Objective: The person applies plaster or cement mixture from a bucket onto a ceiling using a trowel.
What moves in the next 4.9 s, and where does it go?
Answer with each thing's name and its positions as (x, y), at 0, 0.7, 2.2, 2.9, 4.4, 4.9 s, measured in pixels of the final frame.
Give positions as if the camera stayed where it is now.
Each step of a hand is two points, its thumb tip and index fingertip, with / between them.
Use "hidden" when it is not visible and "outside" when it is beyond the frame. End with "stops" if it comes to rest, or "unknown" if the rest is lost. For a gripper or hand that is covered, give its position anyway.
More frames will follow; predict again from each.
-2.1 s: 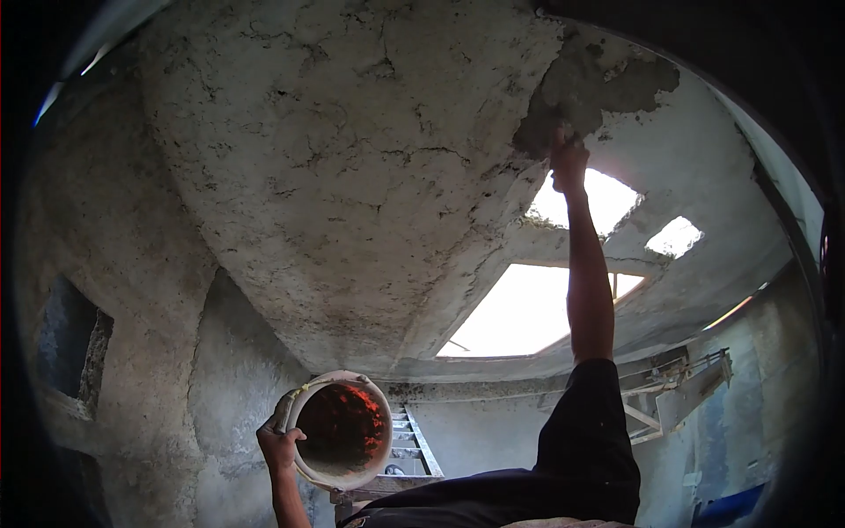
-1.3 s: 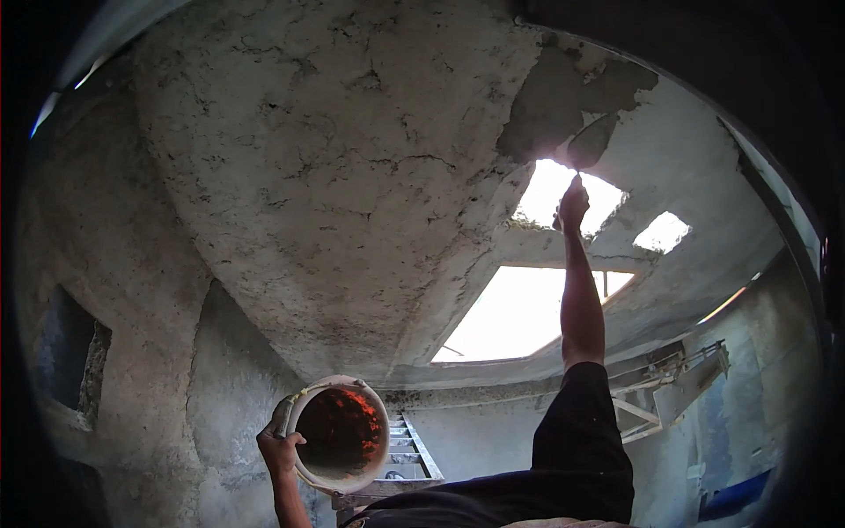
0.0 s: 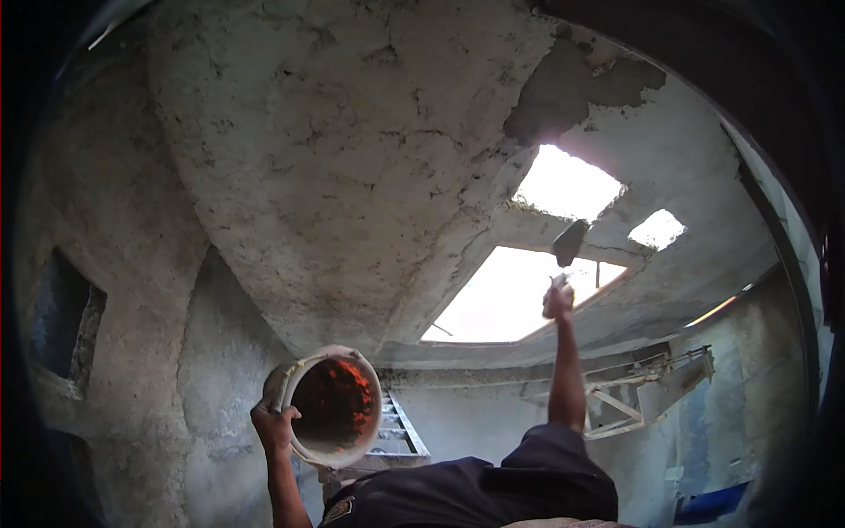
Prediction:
cement-coated orange bucket: (329, 407) (331, 405) (345, 421) (349, 428) (334, 394) (338, 383)
pointed metal trowel: (568, 249) (409, 417) (361, 425) (350, 431) (586, 102) (577, 103)
left hand: (294, 416)/(288, 398) (297, 411)/(283, 389) (313, 411)/(311, 381) (324, 416)/(330, 387) (300, 412)/(296, 395) (307, 410)/(302, 389)
right hand: (552, 278)/(547, 282) (439, 454)/(450, 440) (386, 436)/(386, 424) (376, 442)/(365, 435) (575, 146)/(591, 139) (568, 141)/(586, 126)

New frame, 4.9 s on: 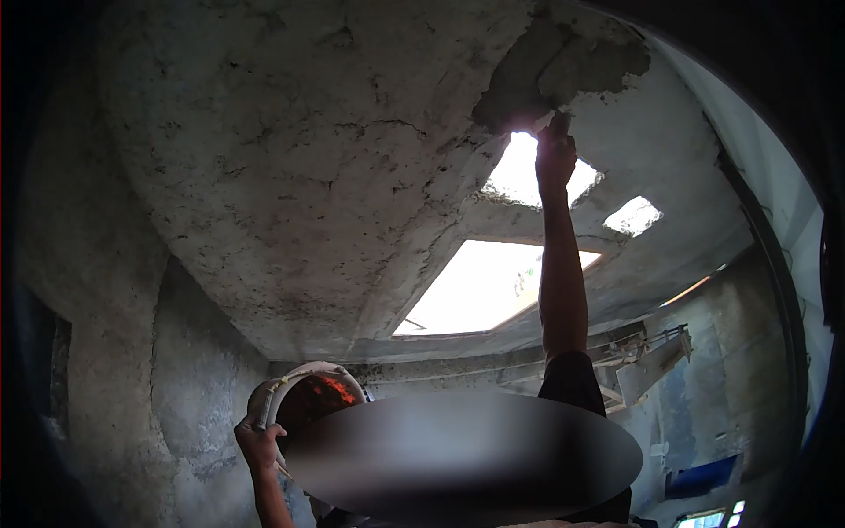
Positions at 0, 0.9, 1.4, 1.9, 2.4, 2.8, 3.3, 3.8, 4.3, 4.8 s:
pointed metal trowel: (554, 87) (566, 118) (566, 88) (578, 110) (574, 109) (575, 130) (534, 84) (578, 94) (540, 71) (547, 69)
right hand: (544, 128)/(563, 112) (551, 167)/(564, 147) (558, 128)/(577, 121) (564, 159)/(575, 148) (555, 144)/(575, 140) (546, 166)/(560, 162) (519, 134)/(532, 120) (569, 129)/(586, 130) (513, 118)/(530, 113) (530, 111)/(563, 101)

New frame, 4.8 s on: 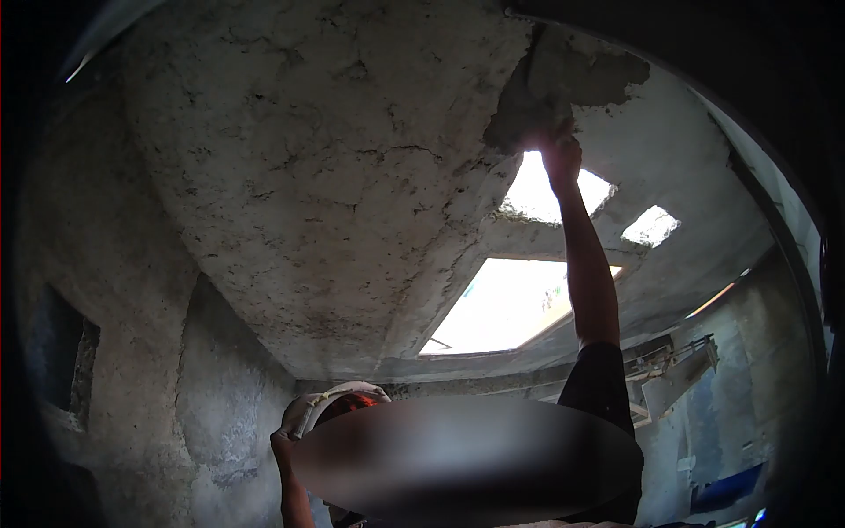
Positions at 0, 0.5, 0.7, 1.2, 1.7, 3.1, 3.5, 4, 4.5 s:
cement-coated orange bucket: (335, 403) (335, 404) (331, 404) (332, 403) (341, 405) (344, 421) (341, 440) (332, 441) (334, 454)
pointed metal trowel: (551, 87) (561, 94) (571, 96) (595, 130) (563, 136) (544, 265) (453, 410) (391, 454) (350, 451)
left hand: (315, 440)/(309, 425) (314, 443)/(308, 424) (311, 444)/(305, 423) (314, 445)/(307, 420) (318, 441)/(312, 422) (317, 443)/(310, 428) (314, 447)/(305, 437) (301, 447)/(290, 419) (304, 455)/(299, 425)
right hand: (537, 129)/(568, 117) (545, 129)/(575, 113) (559, 124)/(583, 119) (575, 163)/(595, 159) (547, 176)/(547, 176) (539, 288)/(526, 304) (464, 442)/(470, 442) (435, 468)/(435, 452) (386, 458)/(375, 450)

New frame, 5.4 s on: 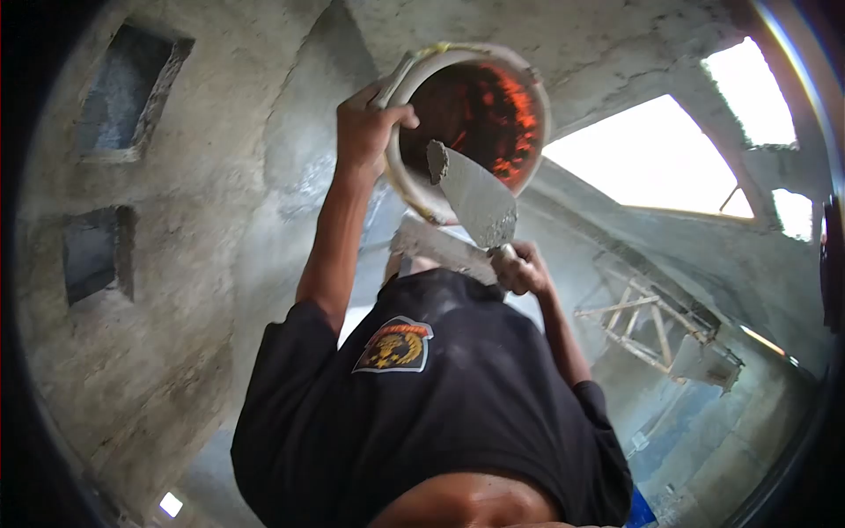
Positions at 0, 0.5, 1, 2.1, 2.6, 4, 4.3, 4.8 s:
cement-coated orange bucket: (466, 129) (450, 162) (466, 159) (470, 169) (475, 173) (475, 167) (466, 157) (469, 158)
pointed metal trowel: (478, 206) (764, 109) hidden hidden hidden (697, 92) (590, 199) (477, 204)
left hand: (410, 115)/(407, 90) (401, 160)/(401, 124) (414, 160)/(415, 120) (420, 167)/(426, 128) (428, 162)/(430, 135) (431, 162)/(431, 137) (430, 153)/(429, 132) (420, 148)/(423, 112)
right hand: (509, 258)/(494, 260) (729, 148)/(713, 130) unknown

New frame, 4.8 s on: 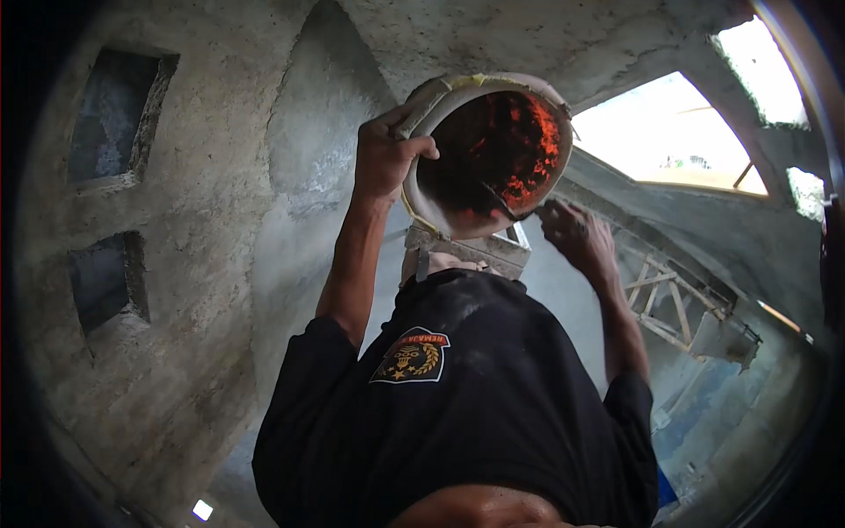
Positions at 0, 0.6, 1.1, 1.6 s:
cement-coated orange bucket: (485, 154) (494, 161) (515, 163) (512, 163)
pointed metal trowel: (494, 198) (472, 176) (490, 172) (530, 184)
left hand: (431, 147)/(430, 108) (425, 159)/(433, 113) (439, 151)/(440, 97) (458, 155)/(462, 103)
right hand: (550, 229)/(551, 207) (522, 207)/(519, 185) (548, 201)/(527, 176) (584, 225)/(580, 206)

